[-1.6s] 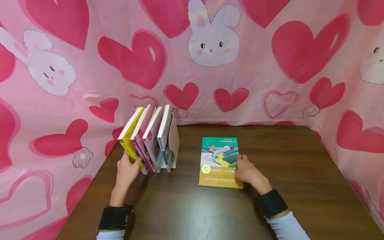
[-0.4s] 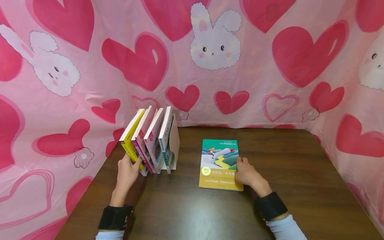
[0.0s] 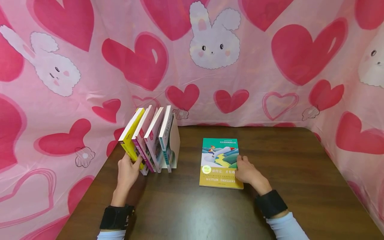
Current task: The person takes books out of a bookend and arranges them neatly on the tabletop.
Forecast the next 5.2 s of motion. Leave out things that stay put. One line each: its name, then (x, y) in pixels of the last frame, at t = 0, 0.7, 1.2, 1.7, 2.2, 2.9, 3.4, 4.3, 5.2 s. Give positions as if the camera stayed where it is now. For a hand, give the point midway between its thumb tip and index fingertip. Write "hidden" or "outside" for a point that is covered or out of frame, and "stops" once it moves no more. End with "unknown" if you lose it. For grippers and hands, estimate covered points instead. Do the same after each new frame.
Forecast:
yellow book: (133, 140) (131, 141) (130, 144) (128, 145) (126, 149) (124, 154) (123, 156) (120, 162) (115, 169)
left hand: (137, 153) (136, 155) (133, 158) (131, 160) (129, 163) (126, 171) (125, 173) (123, 182) (116, 192)

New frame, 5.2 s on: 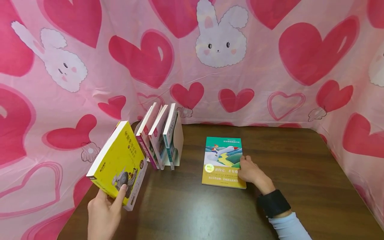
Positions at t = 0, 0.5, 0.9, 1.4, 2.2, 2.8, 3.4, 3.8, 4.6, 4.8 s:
yellow book: (119, 165) (121, 166) (123, 166) (131, 165) (145, 165) (158, 163) (166, 158) (169, 155) (177, 150) (178, 149)
left hand: (120, 187) (121, 188) (124, 187) (130, 186) (141, 184) (154, 180) (162, 173) (164, 169) (170, 162) (171, 162)

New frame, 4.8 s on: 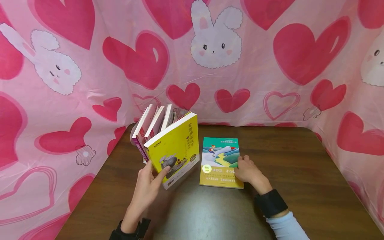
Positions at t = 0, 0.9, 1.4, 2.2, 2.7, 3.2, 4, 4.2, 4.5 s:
yellow book: (175, 151) (182, 147) (184, 147) (187, 147) (190, 145) (194, 145) (201, 145) (204, 146) (207, 147)
left hand: (168, 163) (173, 158) (174, 157) (171, 150) (172, 147) (175, 146) (181, 145) (184, 144) (188, 143)
right hand: (238, 166) (215, 143) (202, 145) (205, 147) (208, 143) (210, 144) (218, 147) (220, 147) (223, 149)

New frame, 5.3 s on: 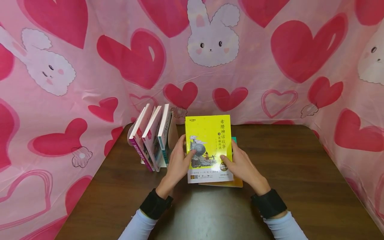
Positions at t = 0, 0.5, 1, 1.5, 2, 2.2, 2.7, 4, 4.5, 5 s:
yellow book: (209, 149) (212, 150) (215, 152) (218, 153) (219, 154) (219, 154) (220, 156) stops
left hand: (191, 142) (193, 143) (198, 144) (200, 146) (203, 148) (203, 148) (205, 152) (206, 156) stops
right hand: (223, 149) (224, 151) (227, 154) (229, 156) (231, 158) stops

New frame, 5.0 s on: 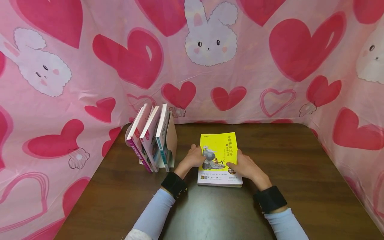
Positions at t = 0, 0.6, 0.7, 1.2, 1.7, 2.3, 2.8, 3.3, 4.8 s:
left hand: (204, 155) (203, 152) (203, 152) (203, 152) (204, 152) (204, 157) (202, 161) (198, 163) (161, 177)

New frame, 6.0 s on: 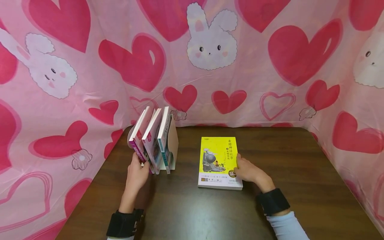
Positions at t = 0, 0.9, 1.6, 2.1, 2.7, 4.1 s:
magenta book: (137, 139) (137, 139) (135, 142) (135, 142) (134, 142) (128, 145)

